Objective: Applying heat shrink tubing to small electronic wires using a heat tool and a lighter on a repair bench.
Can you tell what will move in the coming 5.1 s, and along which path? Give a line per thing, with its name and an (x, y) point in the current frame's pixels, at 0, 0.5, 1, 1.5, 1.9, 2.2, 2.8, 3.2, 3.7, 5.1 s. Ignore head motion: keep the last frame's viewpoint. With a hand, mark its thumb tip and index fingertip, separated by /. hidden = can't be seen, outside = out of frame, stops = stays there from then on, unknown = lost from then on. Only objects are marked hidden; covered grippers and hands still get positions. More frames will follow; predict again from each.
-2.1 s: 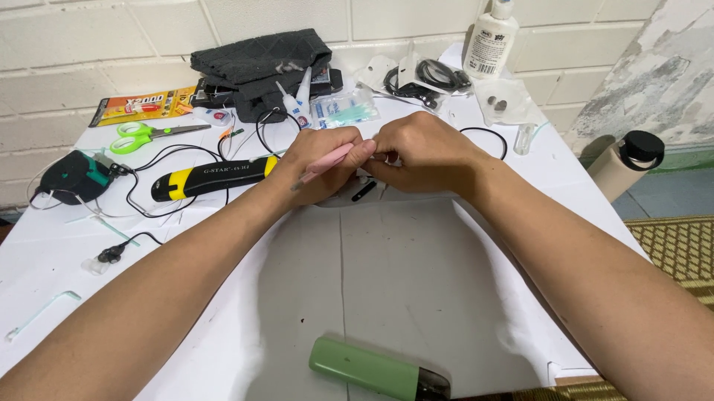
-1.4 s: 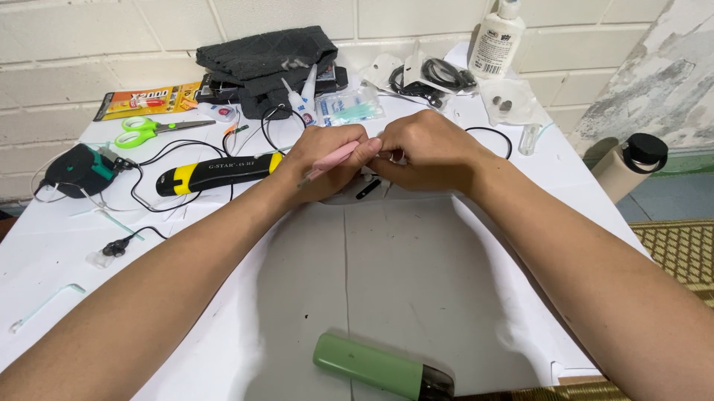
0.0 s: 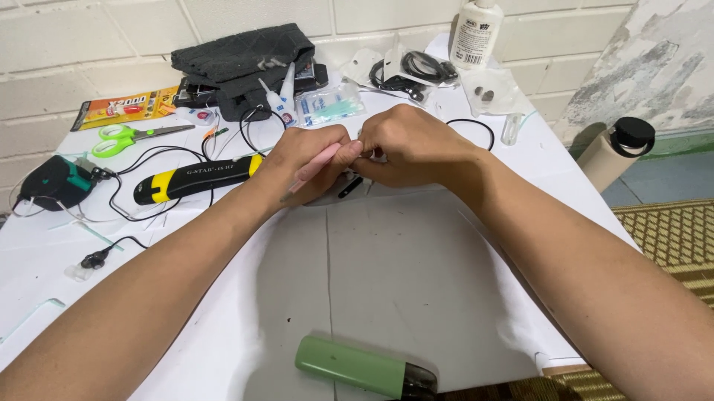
pink tweezers: (315, 165) (313, 168) (310, 169) (312, 169) (316, 167) (319, 169) (325, 172) stops
left hand: (357, 148)/(346, 162) (356, 148)/(345, 163) (359, 146)/(343, 164) (358, 147)/(342, 164) (353, 150)/(340, 166) (357, 151)/(342, 170) (355, 156)/(342, 157) (354, 162)/(344, 160) (355, 159)/(344, 161) (347, 191)/(344, 168)
right hand: (353, 154)/(379, 167) (355, 160)/(379, 168) (356, 158)/(386, 165) (357, 159)/(388, 165) (356, 159)/(378, 166) (354, 160)/(368, 166) stops

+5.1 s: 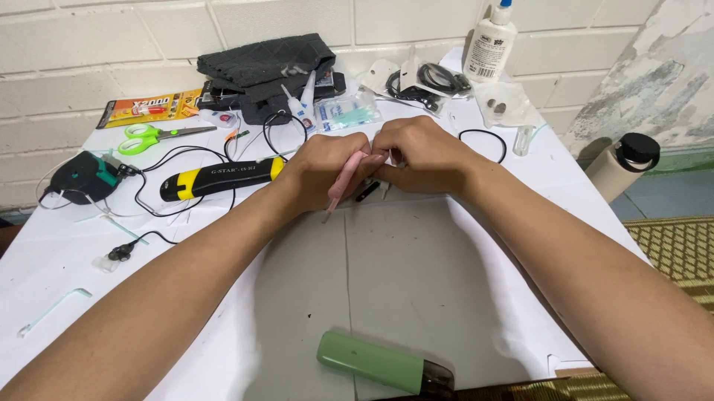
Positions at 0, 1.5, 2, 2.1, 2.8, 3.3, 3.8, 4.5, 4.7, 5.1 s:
left hand: (364, 196)/(362, 174) (366, 182)/(364, 169) (363, 179)/(363, 170) (364, 180)/(362, 169) (367, 177)/(363, 170) (357, 181)/(359, 171) (364, 183)/(364, 171) (365, 170)/(364, 171) stops

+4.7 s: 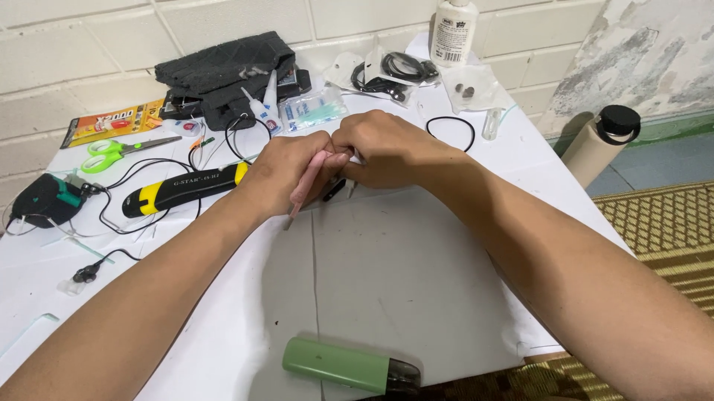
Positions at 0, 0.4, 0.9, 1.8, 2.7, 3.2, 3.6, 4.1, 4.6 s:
left hand: (329, 167)/(328, 169) (331, 167)/(326, 170) (331, 168)/(326, 169) (325, 175)/(324, 167) (329, 178)/(326, 169) (329, 187)/(325, 172) (330, 190)/(326, 171) (337, 164)/(320, 168) (335, 170)/(325, 169)

